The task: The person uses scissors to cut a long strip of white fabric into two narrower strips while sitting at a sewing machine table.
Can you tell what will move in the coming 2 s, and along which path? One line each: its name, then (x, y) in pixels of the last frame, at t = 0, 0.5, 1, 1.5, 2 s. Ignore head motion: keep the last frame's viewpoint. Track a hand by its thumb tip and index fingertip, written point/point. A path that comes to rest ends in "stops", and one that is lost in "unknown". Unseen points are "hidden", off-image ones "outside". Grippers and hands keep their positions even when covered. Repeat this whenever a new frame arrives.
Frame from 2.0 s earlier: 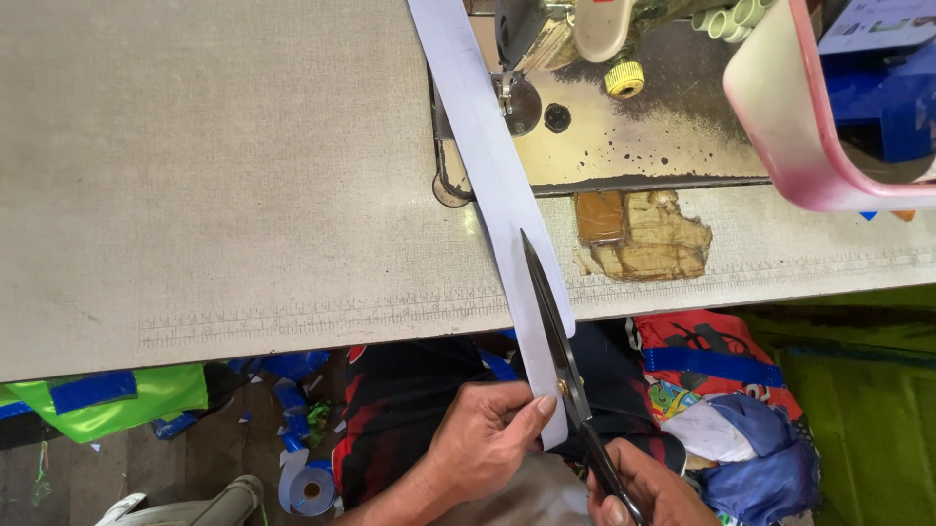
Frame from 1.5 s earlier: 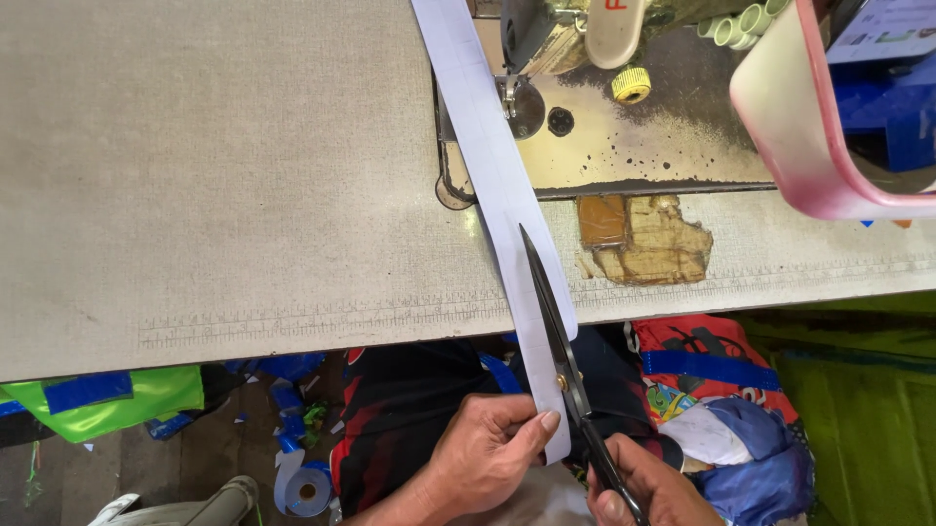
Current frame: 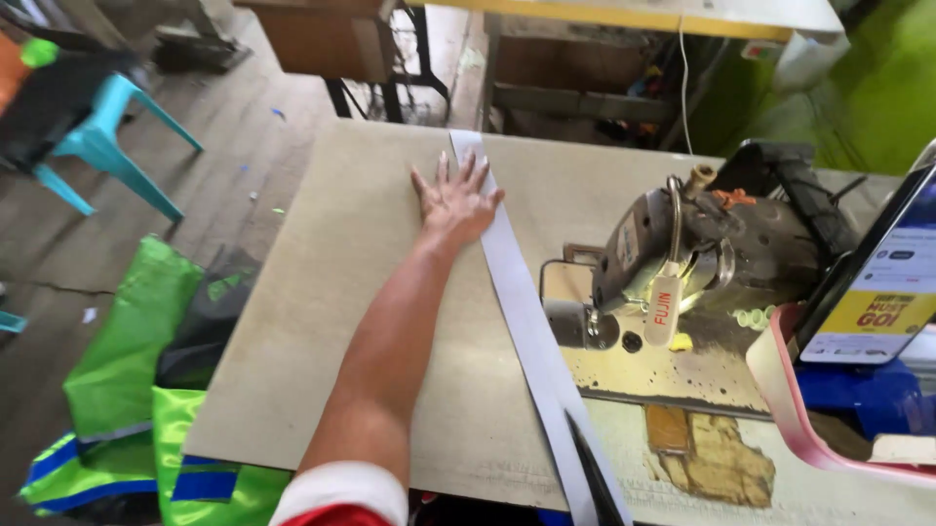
long white fabric strip with blue reverse: (524, 321) (499, 327) (532, 382) (550, 393) (562, 390)
left hand: (498, 192)/(486, 167) (477, 386)/(469, 345) outside outside outside

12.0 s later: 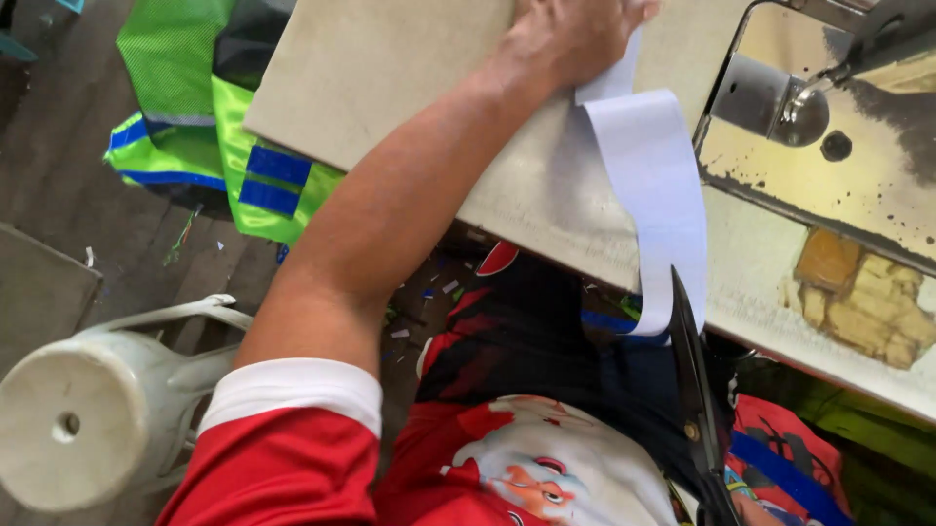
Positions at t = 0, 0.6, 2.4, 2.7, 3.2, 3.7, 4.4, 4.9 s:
black tailor scissors: (699, 430) (657, 435) (647, 465) (644, 467) (641, 458) (643, 454) (640, 448) (648, 437)
long white fabric strip with blue reverse: (648, 161) (658, 173) (693, 197) (691, 196) (698, 192) (699, 191) (702, 183) (702, 179)
left hand: (656, 2)/outside (614, 330)/(612, 333) (680, 370)/(644, 404) (675, 364)/(644, 387) (681, 382)/(655, 408) (681, 390)/(644, 412) (679, 391)/(645, 418) (674, 409)/(639, 436)
right hand: (743, 520)/(735, 512) outside outside outside outside outside outside outside

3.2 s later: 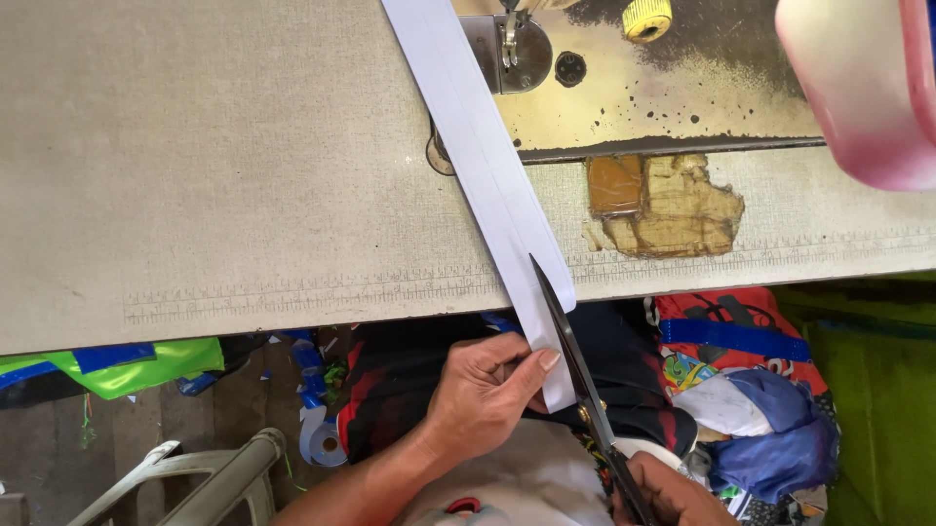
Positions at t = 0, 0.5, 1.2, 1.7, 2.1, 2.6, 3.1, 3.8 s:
black tailor scissors: (591, 411) (590, 407) (587, 401) (585, 390) (585, 387) (582, 384) (580, 376) (705, 451)
long white fabric strip with blue reverse: (483, 161) (485, 158) (483, 149) (484, 143) (487, 140) (484, 137) (487, 130) (445, 74)
left hand: (556, 357)/(546, 394) (560, 364)/(538, 402) (558, 367)/(542, 408) (563, 385)/(545, 427) (562, 389)/(542, 430) (561, 391)/(526, 429) (566, 400)/(542, 439) (486, 377)/(511, 381)
right hand: (615, 518)/(612, 500) (621, 512)/(615, 499) (609, 512)/(612, 495) (597, 499)/(609, 487) (597, 493)/(607, 486) (595, 494)/(606, 487) (598, 475)/(600, 482) outside

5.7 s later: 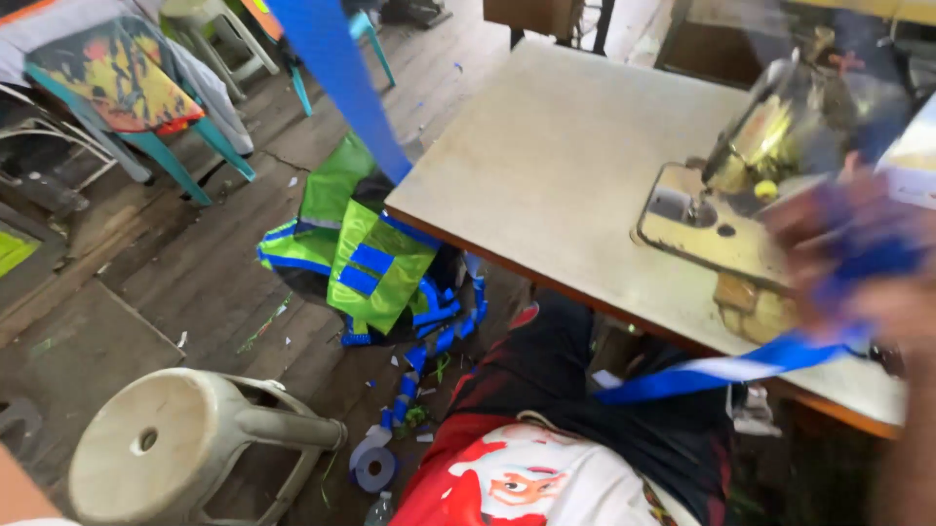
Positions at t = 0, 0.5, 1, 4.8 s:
long white fabric strip with blue reverse: (731, 368) (752, 464) (649, 319) (527, 418)
neon green fabric panel with blue patches: (373, 270) (373, 270) (373, 270) (308, 141)
right hand: (760, 313)/(709, 259) (886, 524)/(851, 521) unknown

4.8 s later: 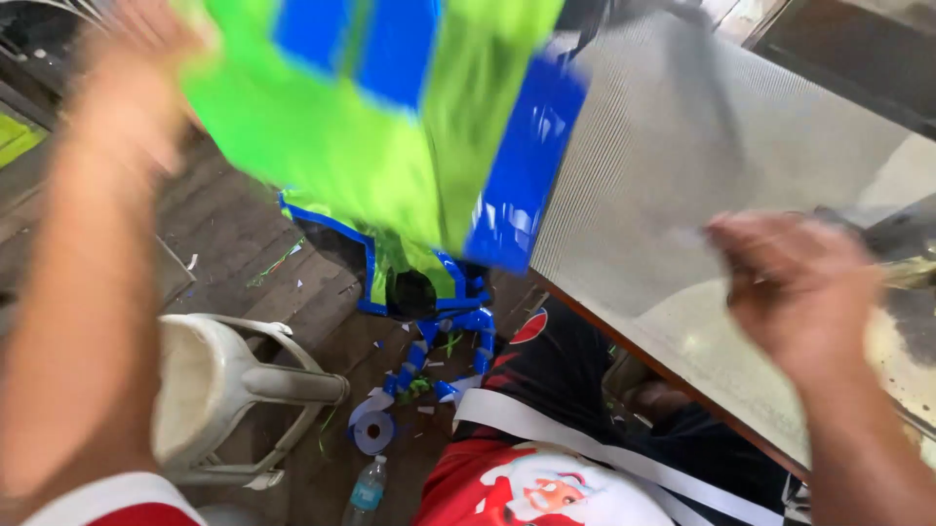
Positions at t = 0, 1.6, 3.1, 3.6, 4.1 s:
neon green fabric panel with blue patches: (395, 117) (456, 347) (200, 440) (210, 392) (210, 392)
green mesh vest piece with gray stripe: hidden (394, 200) (394, 200) (393, 178) (384, 162)
left hand: (258, 80)/(258, 87) (302, 389)/(321, 379) (150, 459)/(76, 459) (392, 273)/(379, 265) (379, 225)/(368, 219)
right hand: (754, 256)/(736, 217) (565, 276)/(565, 272) (517, 263)/(513, 221) (508, 265)/(505, 224) (502, 271)/(494, 224)

